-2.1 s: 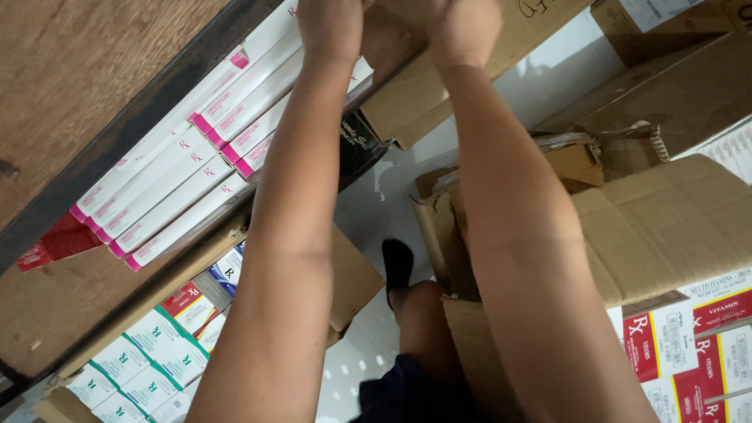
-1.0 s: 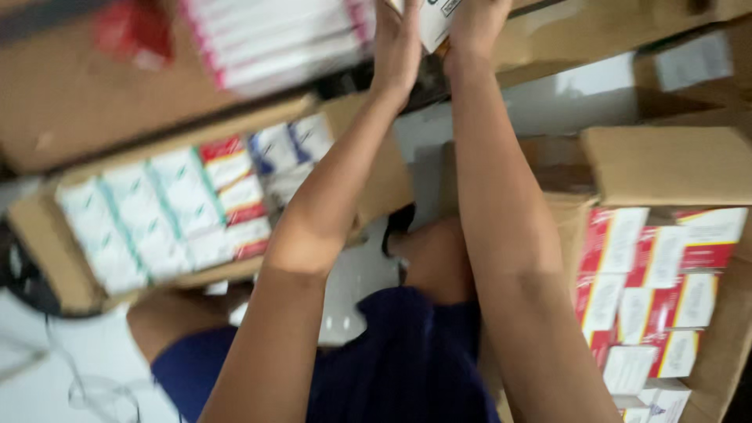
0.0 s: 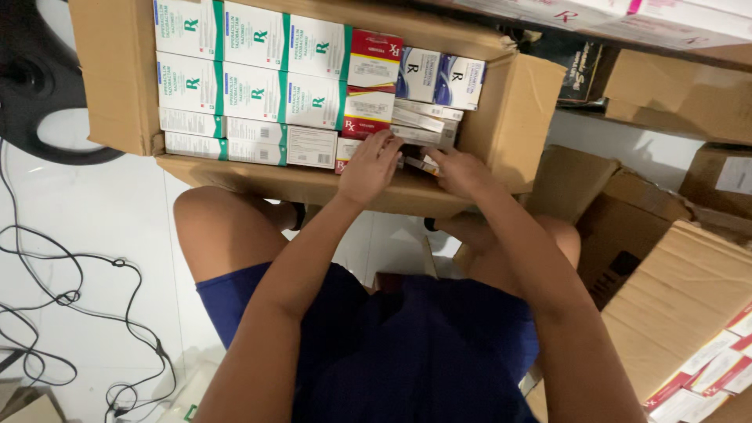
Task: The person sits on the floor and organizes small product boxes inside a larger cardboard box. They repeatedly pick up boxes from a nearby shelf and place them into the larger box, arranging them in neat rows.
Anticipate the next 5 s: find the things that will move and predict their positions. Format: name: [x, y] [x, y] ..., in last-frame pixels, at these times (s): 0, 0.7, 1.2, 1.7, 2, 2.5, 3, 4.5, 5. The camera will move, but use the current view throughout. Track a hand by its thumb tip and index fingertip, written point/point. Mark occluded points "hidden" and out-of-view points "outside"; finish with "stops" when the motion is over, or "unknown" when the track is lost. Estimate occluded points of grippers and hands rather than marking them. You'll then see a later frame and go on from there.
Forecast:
bunch of white and orange medicine boxes: [419, 160] [401, 146] [440, 142] [428, 167] [410, 160] hidden hidden hidden hidden
left hand: [398, 155]/[399, 140] [397, 120]/[381, 93] [425, 133]/[395, 98] [396, 154]/[396, 131] [401, 152]/[400, 127] [401, 150]/[399, 126] [403, 149]/[403, 124] stops
right hand: [439, 180]/[425, 149] [414, 196]/[434, 166] [459, 183]/[470, 151] [440, 181]/[436, 159] [419, 166]/[419, 155] [402, 166]/[400, 151] [392, 165]/[390, 153] [422, 150]/[419, 149] [440, 144]/[431, 144]

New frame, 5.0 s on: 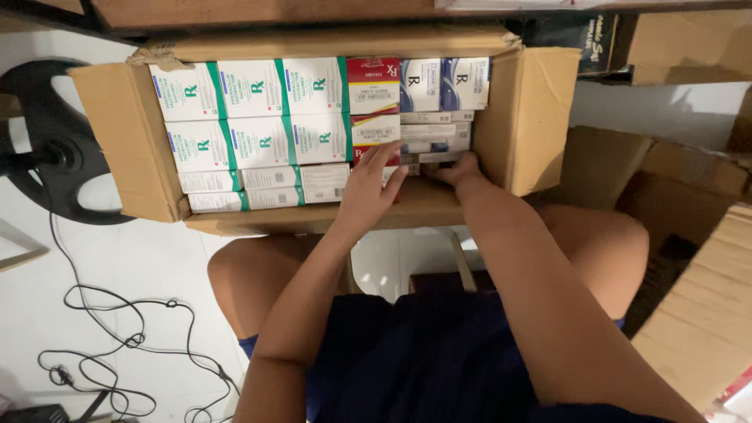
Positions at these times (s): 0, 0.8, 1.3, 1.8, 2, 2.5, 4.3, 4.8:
slim white and blue medicine box: hidden [429, 109] [451, 82] [451, 82] [452, 86] [439, 95] [430, 84] [430, 84]
slim white and yellow medicine box: hidden [458, 130] [473, 108] [438, 119] [433, 112] stops
right hand: [445, 137]/[435, 138] [477, 103]/[467, 100] [489, 88]/[482, 101] [459, 111]/[472, 100] [472, 102]/[481, 74] [455, 103]/[448, 75] unknown

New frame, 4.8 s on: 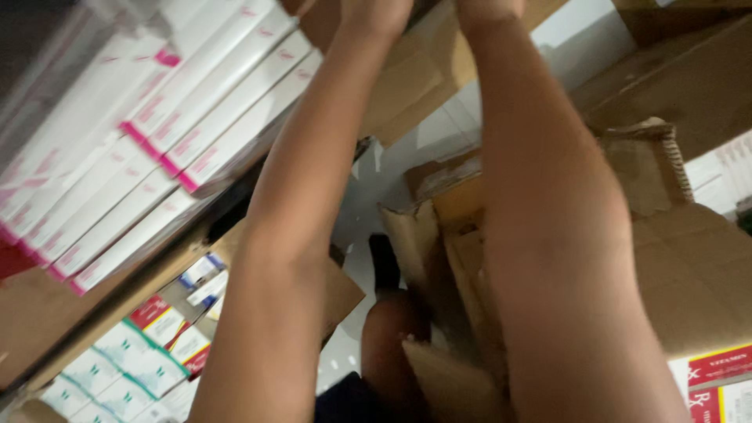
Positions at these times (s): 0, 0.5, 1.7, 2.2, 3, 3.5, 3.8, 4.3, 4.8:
white and orange medicine box: hidden [300, 193] [257, 339] [298, 318] hidden hidden hidden hidden hidden

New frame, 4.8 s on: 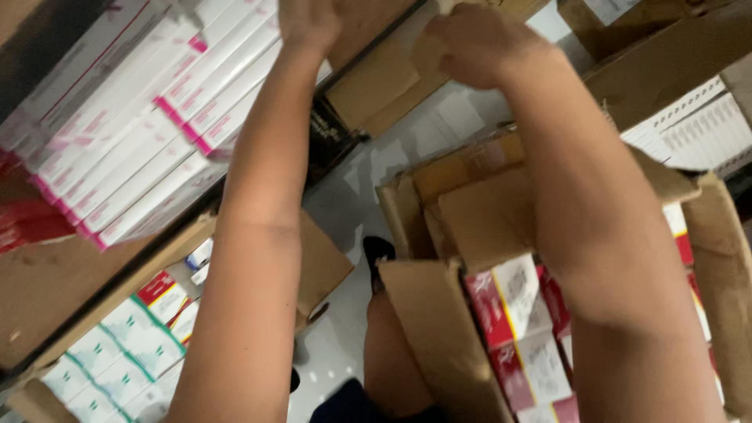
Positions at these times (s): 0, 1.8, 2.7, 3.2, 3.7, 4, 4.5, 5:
bunch of white and orange medicine boxes: hidden [479, 37] [488, 26] [493, 20] outside outside [584, 57] [290, 275]
white and orange Ketorolac boxes: hidden hidden hidden hidden [399, 9] [418, 82] [241, 300] [212, 323]
left hand: outside [425, 31]/[412, 27] unknown
right hand: [455, 62]/[430, 27] outside/[522, 10] unknown

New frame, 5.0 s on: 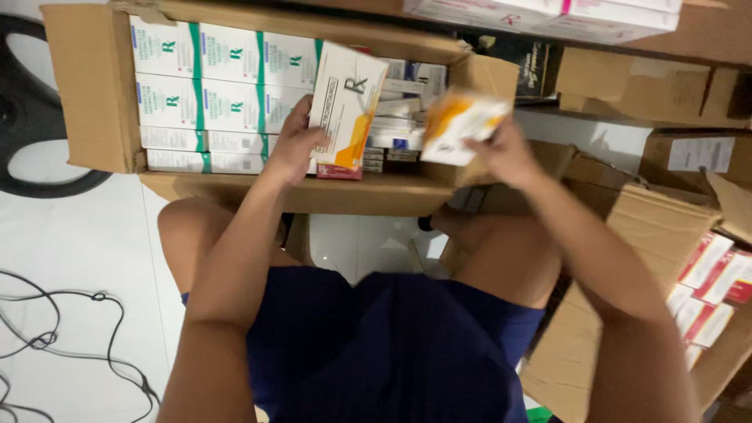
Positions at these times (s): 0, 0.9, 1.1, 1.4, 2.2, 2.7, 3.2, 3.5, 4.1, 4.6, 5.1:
bunch of white and orange medicine boxes: [462, 127] [405, 158] hidden hidden hidden hidden hidden hidden hidden hidden hidden
white and orange Ketorolac boxes: [347, 107] [363, 82] [370, 83] [373, 84] [371, 88] [379, 95] [402, 110] [381, 94] [372, 92] [372, 92] [421, 150]
left hand: [325, 138]/[328, 97] [341, 117]/[347, 86] [346, 118]/[353, 88] [348, 119]/[354, 84] [347, 121]/[351, 91] [355, 125]/[356, 99] [369, 135]/[371, 111] [361, 120]/[355, 94] [351, 118]/[345, 95] [350, 119]/[346, 96] [385, 160]/[401, 129]
right hand: [468, 143]/[475, 119] [411, 172]/[396, 147] [407, 172]/[400, 154] [412, 169]/[406, 151] [408, 167]/[406, 166] [415, 173]/[414, 172] [461, 84]/[438, 93] [407, 161]/[408, 160] [398, 161]/[396, 156] [398, 167]/[398, 163] [446, 131]/[441, 127]

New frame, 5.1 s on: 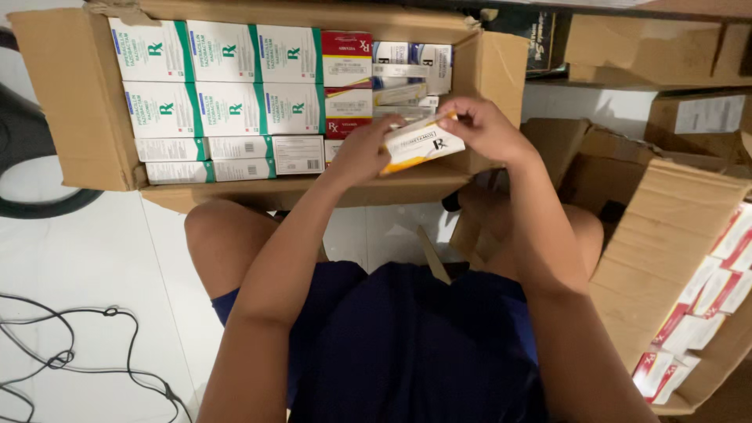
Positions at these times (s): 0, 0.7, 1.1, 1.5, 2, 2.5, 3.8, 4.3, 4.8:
white and orange Ketorolac boxes: [421, 142] [414, 142] [391, 145] [393, 140] [379, 171] hidden hidden hidden hidden
left hand: [385, 155]/[398, 122] [379, 122]/[369, 85] [376, 118]/[366, 83] [375, 120]/[366, 87] [374, 122]/[368, 90] [410, 113]/[413, 91] outside outside [667, 4]/outside
right hand: [445, 121]/[438, 117] [414, 126]/[410, 122] [392, 139]/[396, 134] [417, 138]/[408, 130] [379, 171]/[373, 164] [431, 106]/[425, 82] unknown

